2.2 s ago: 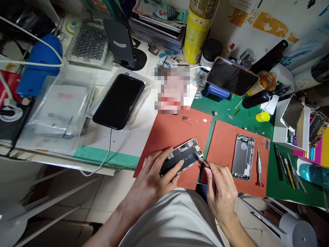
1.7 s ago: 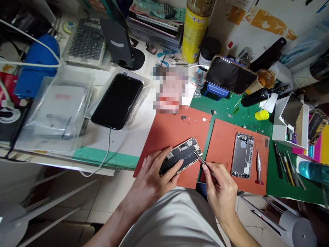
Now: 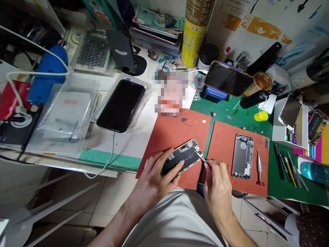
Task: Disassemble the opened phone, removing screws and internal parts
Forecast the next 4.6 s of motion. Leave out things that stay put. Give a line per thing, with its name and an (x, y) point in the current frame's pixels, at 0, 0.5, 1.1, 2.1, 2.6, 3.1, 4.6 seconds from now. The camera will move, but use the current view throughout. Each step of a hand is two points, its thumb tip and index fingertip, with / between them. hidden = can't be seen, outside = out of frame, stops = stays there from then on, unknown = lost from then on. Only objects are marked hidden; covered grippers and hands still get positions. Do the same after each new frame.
left hand: (175, 171)/(184, 163) (174, 171)/(184, 164) (185, 169)/(189, 160) (185, 169)/(189, 159) (185, 169)/(189, 160) (184, 169)/(189, 159) (184, 164)/(191, 160)
right hand: (208, 168)/(204, 162) (204, 166)/(203, 166) (203, 165)/(203, 167) (203, 164)/(203, 165) (203, 162)/(204, 167) (203, 163)/(203, 169) (205, 161)/(200, 166)

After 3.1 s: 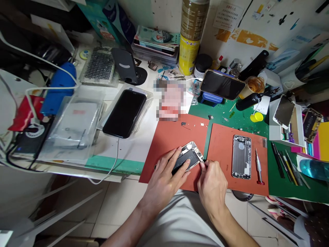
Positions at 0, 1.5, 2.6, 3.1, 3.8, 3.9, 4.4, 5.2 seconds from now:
right hand: (204, 164)/(203, 170) (205, 162)/(200, 167) (201, 162)/(200, 163) (201, 163)/(200, 164) (203, 160)/(199, 164) (202, 160)/(198, 164) (203, 159)/(200, 163) (206, 156)/(203, 159)

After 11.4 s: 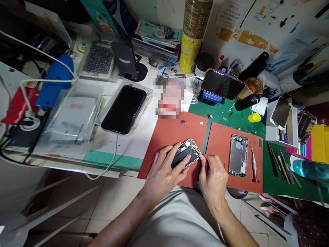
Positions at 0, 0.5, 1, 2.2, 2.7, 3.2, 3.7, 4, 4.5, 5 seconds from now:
opened phone with black battery: (182, 156) (182, 156) (182, 156) (170, 160) (170, 160) (170, 160) (170, 160) (170, 160) (174, 156) (177, 156)
metal tweezers: (199, 153) (199, 152) (207, 153) (204, 189) (213, 191) (236, 193) (252, 194) (276, 194) (271, 165) (276, 177)
left hand: (184, 165)/(190, 157) (183, 165)/(191, 157) (184, 165)/(190, 158) (202, 182)/(201, 184) (220, 184)/(213, 188) unknown
right hand: (204, 157)/(201, 160) (205, 156)/(201, 158) (212, 159)/(208, 159) (205, 192)/(202, 207) (217, 198)/(215, 215) (243, 202)/(225, 211) (255, 201)/(238, 205) (276, 198)/(258, 193) (270, 174)/(270, 169) (197, 182)/(189, 168)

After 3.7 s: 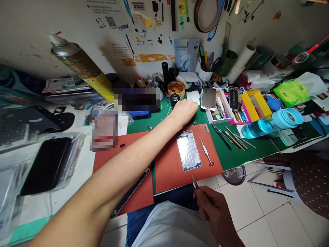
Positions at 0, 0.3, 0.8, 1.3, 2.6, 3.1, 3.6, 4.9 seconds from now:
opened phone with black battery: (132, 192) (132, 192) (135, 183) (136, 181) (210, 98) (211, 96) (150, 146) (146, 168)
metal tweezers: (196, 184) (219, 172) (219, 145) (221, 155) stops
left hand: (190, 110)/(192, 111) (192, 111)/(192, 112) (132, 196)/(122, 175) (119, 204)/(117, 184) (187, 109)/(200, 90) (183, 113)/(185, 92) (126, 150)/(148, 136) (106, 168)/(138, 156)
right hand: (198, 190)/(194, 201) (219, 176)/(213, 178) (221, 153)/(224, 149) (140, 202)/(128, 192) (204, 98)/(207, 104) (205, 102)/(205, 108) (145, 175)/(137, 166) (144, 205)/(145, 216)

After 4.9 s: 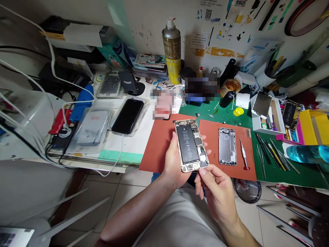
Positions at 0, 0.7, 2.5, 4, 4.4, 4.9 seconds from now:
opened phone with black battery: (191, 145) (191, 145) (178, 164) (179, 171) stops
metal tweezers: (261, 162) (261, 162) hidden (189, 157) (187, 156) (187, 156)
left hand: (176, 131)/(199, 131) (175, 131)/(197, 129) (172, 163)/(182, 159) (187, 159)/(186, 150) stops
right hand: (201, 169)/(198, 178) (200, 171)/(196, 180) (206, 155)/(204, 162) (206, 163)/(197, 159) (200, 161)/(193, 157) (198, 161)/(192, 157)

